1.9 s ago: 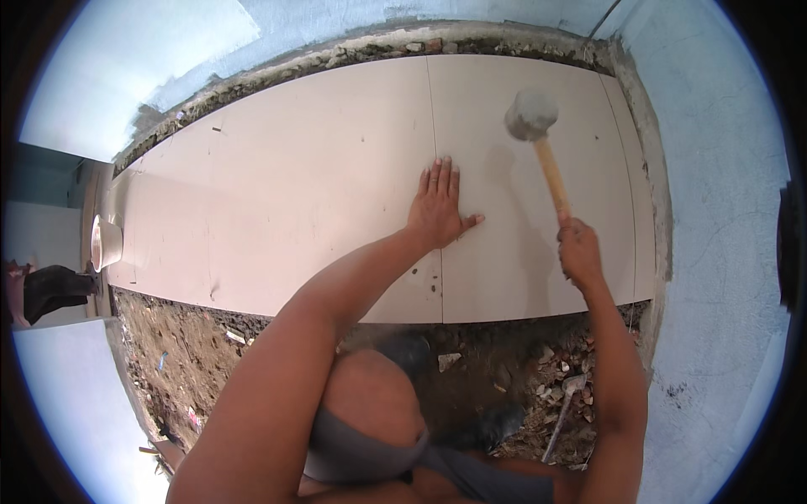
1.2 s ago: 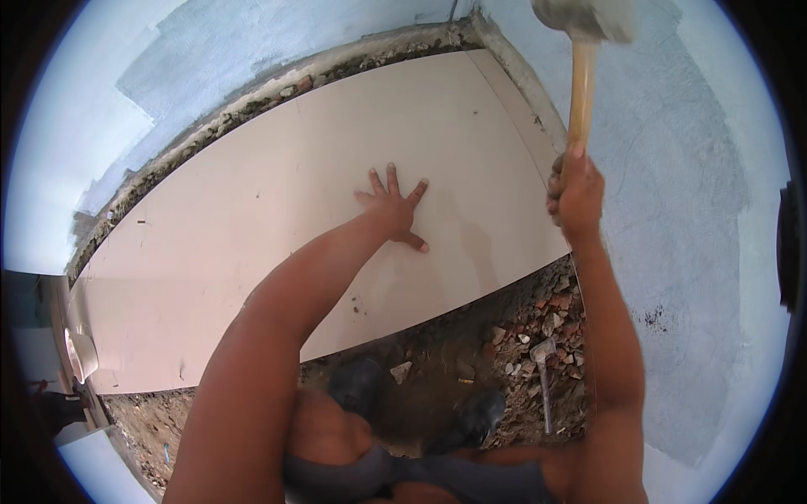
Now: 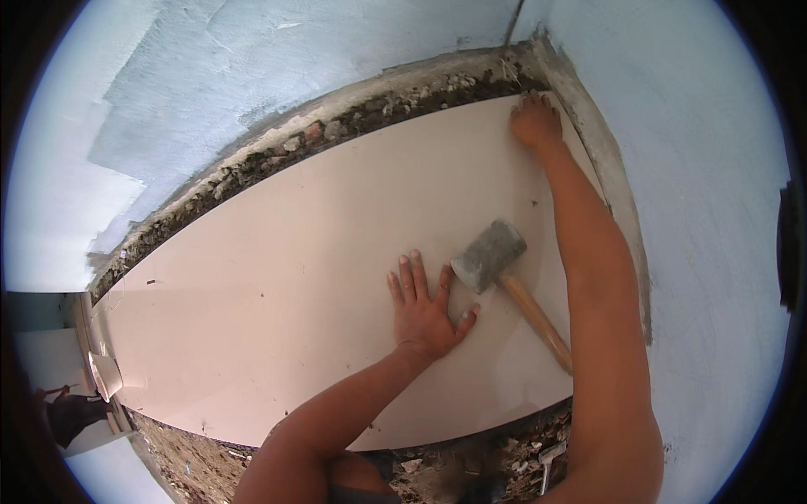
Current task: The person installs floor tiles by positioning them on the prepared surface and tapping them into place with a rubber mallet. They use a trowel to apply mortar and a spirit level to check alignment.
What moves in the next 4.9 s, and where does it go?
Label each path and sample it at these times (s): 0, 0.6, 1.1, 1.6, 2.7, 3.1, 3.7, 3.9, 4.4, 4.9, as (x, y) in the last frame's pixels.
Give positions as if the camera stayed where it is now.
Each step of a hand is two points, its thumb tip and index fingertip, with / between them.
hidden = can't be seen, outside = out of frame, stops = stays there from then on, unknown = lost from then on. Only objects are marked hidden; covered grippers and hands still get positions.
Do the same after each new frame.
rubber mallet with wooden handle: (513, 286) (515, 287) (617, 160) (585, 174) (653, 300) (655, 245) (590, 219) (608, 223) (503, 271) (547, 297)
left hand: (475, 308)/(442, 263) (479, 307)/(447, 261) (488, 309)/(457, 255) (484, 304)/(451, 247) (443, 369)/(432, 285) unknown
right hand: (515, 107)/(528, 93) (534, 338)/(551, 328) (585, 218)/(581, 226) (583, 218)/(576, 243) (615, 367)/(597, 367) (615, 314)/(598, 324) (586, 274)/(583, 293) (581, 293)/(578, 297) (505, 341)/(516, 350) (567, 357)/(573, 356)

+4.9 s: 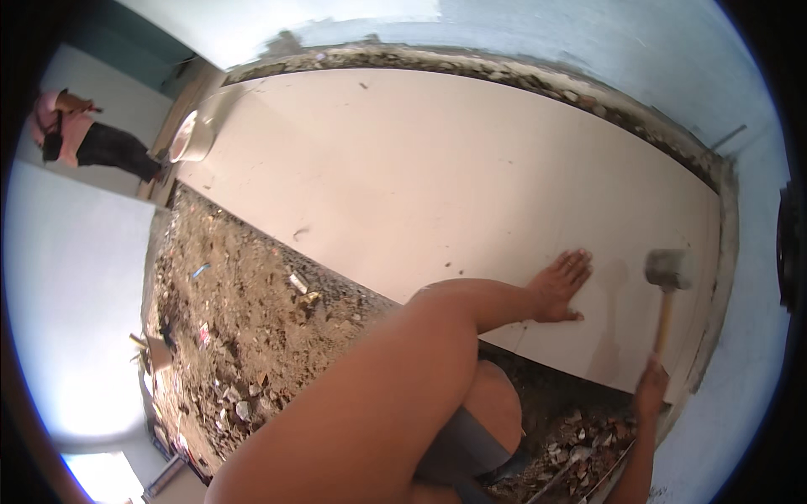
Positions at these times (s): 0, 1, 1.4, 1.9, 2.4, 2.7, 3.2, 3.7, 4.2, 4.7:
rubber mallet with wooden handle: (666, 305) (657, 351) (592, 429) (580, 466) (587, 434) outside outside (408, 322) (245, 158) (235, 151)
left hand: (583, 317)/(589, 266) (555, 306)/(569, 242) unknown
right hand: (651, 362)/(646, 371) (639, 402)/(634, 408) (637, 446)/(652, 442) (648, 465)/(655, 457) (614, 477)/(622, 469) outside outside (408, 410)/(432, 411) (244, 161)/(254, 158) (228, 155)/(238, 155)

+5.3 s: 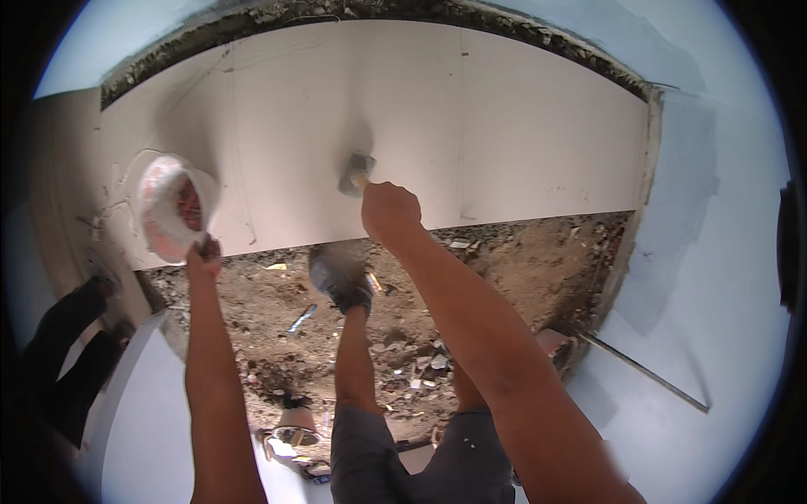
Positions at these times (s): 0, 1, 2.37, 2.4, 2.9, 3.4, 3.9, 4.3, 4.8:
rubber mallet with wooden handle: (362, 181) (564, 340) (619, 242) (621, 239) (645, 220) stops
white plastic bucket with red markings: (177, 208) (554, 177) (574, 148) stops
small reddish tile spacers: hidden hidden hidden hidden (589, 168) (576, 201) (580, 200) (577, 199) (574, 197)
left hand: (194, 241)/(202, 236) (503, 190)/(497, 191) (550, 144)/(546, 133) (548, 144)/(544, 133) (592, 174)/(583, 170) (576, 206)/(572, 204) (582, 206)/(577, 205) (578, 205)/(574, 207) (576, 201)/(571, 204)
right hand: (374, 205)/(377, 208) (563, 361)/(559, 354) (639, 278)/(626, 272) (639, 275)/(627, 269) (655, 260)/(647, 246) (653, 266)/(647, 252) (654, 264)/(647, 252) (653, 263)/(647, 249) (644, 266)/(645, 256)

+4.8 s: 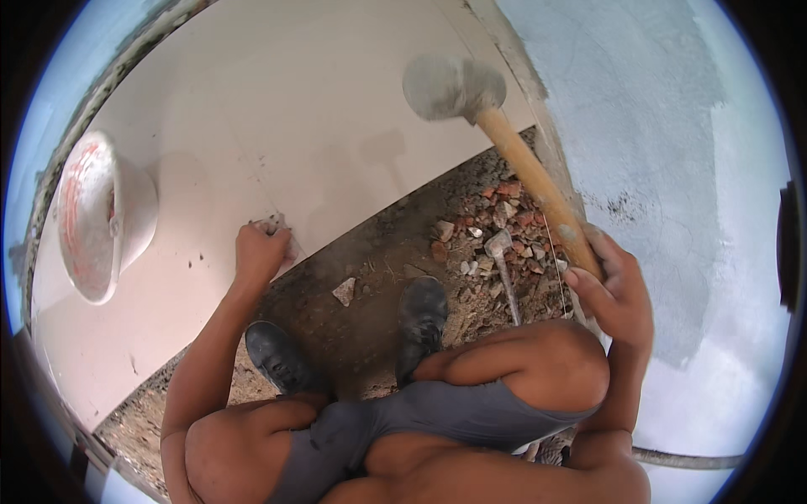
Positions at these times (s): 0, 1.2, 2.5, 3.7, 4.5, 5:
rubber mallet with wooden handle: (501, 136) (455, 283) (456, 291) stops
metal trowel with wooden handle: hidden hidden hidden (405, 487) (412, 441) (502, 423)
left hand: (287, 230)/(285, 240) (294, 234)/(290, 247) (260, 204)/(246, 213) (377, 220)/(361, 217) (296, 208)/(283, 213) (285, 214)/(273, 219)
right hand: (572, 275)/(572, 229) (461, 279)/(465, 280) (413, 471)/(407, 477) outside (418, 468)/(420, 465) (485, 436)/(495, 433)

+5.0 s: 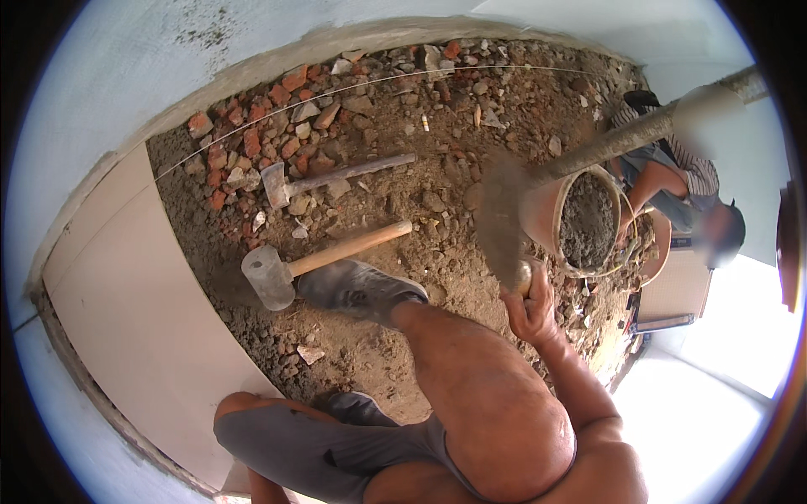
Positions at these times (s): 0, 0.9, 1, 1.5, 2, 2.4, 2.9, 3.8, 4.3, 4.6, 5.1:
metal trowel with wooden handle: (509, 239) (236, 341) (226, 368) (238, 416) (240, 429) (228, 419) (230, 430) (191, 462) (164, 365) (157, 350) (173, 432)
small reddish tile spacers: hidden (262, 399) (259, 396) (273, 418) (269, 411) (260, 393) (256, 388) (207, 420) (157, 426) (154, 426) (157, 436)
left hand: (254, 377)/(260, 382) (266, 399)/(279, 402) (264, 395)/(277, 396) (280, 421)/(284, 413) (275, 413)/(282, 406) (266, 390)/(276, 390) (260, 382)/(272, 384) (211, 420)/(214, 417) (155, 426)/(163, 427) (155, 428)/(164, 428) (150, 429)/(156, 426)
right hand: (507, 282)/(515, 260) (253, 325)/(227, 307) (239, 354)/(212, 341) (242, 405)/(220, 402) (228, 428)/(218, 417) (206, 410)/(198, 400) (208, 411)/(210, 401) (187, 460)/(165, 451) (173, 353)/(145, 346) (165, 341)/(141, 332) (174, 409)/(162, 412)

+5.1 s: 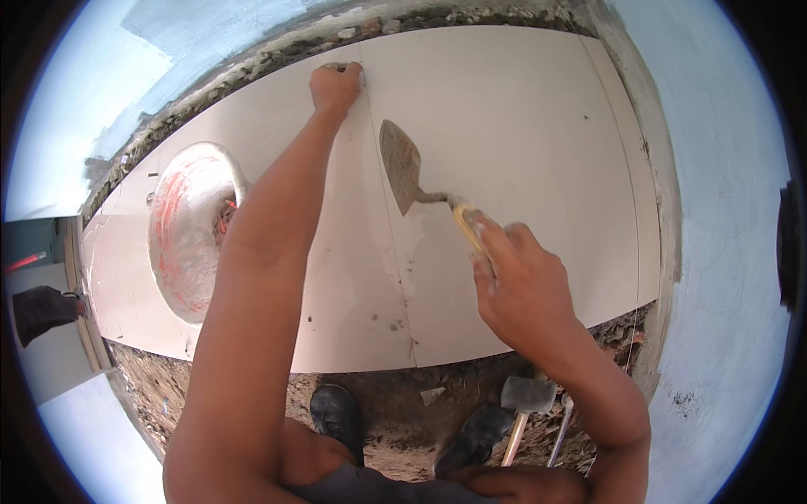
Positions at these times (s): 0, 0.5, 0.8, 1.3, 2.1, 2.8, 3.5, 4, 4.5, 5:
rubber mallet with wooden handle: (521, 422) (521, 422) (521, 422) (521, 422) (521, 422) (521, 422) (521, 422) (531, 401) (541, 429) (591, 377)
metal trowel with wooden handle: (419, 192) (380, 149) (379, 132) (374, 133) (375, 156) (389, 172) (250, 398) hidden hidden hidden
small reddish tile spacers: (340, 67) (345, 69) (349, 66) (345, 71) outside hidden hidden hidden hidden hidden
left hand: (358, 66)/(355, 76) (360, 67)/(358, 77) (365, 66)/(359, 74) (362, 74)/(349, 73) outside (233, 232)/(215, 98) (261, 412)/(255, 407) (269, 395)/(263, 379) (435, 306)/(460, 223) unknown
right hand: (487, 265)/(481, 223) (438, 199)/(434, 177) (436, 162)/(431, 159) (421, 163)/(417, 166) (414, 188)/(413, 183) (494, 229)/(522, 192) (558, 403)/(572, 391) (518, 431)/(520, 424) (565, 429)/(574, 414) (608, 380)/(627, 366)

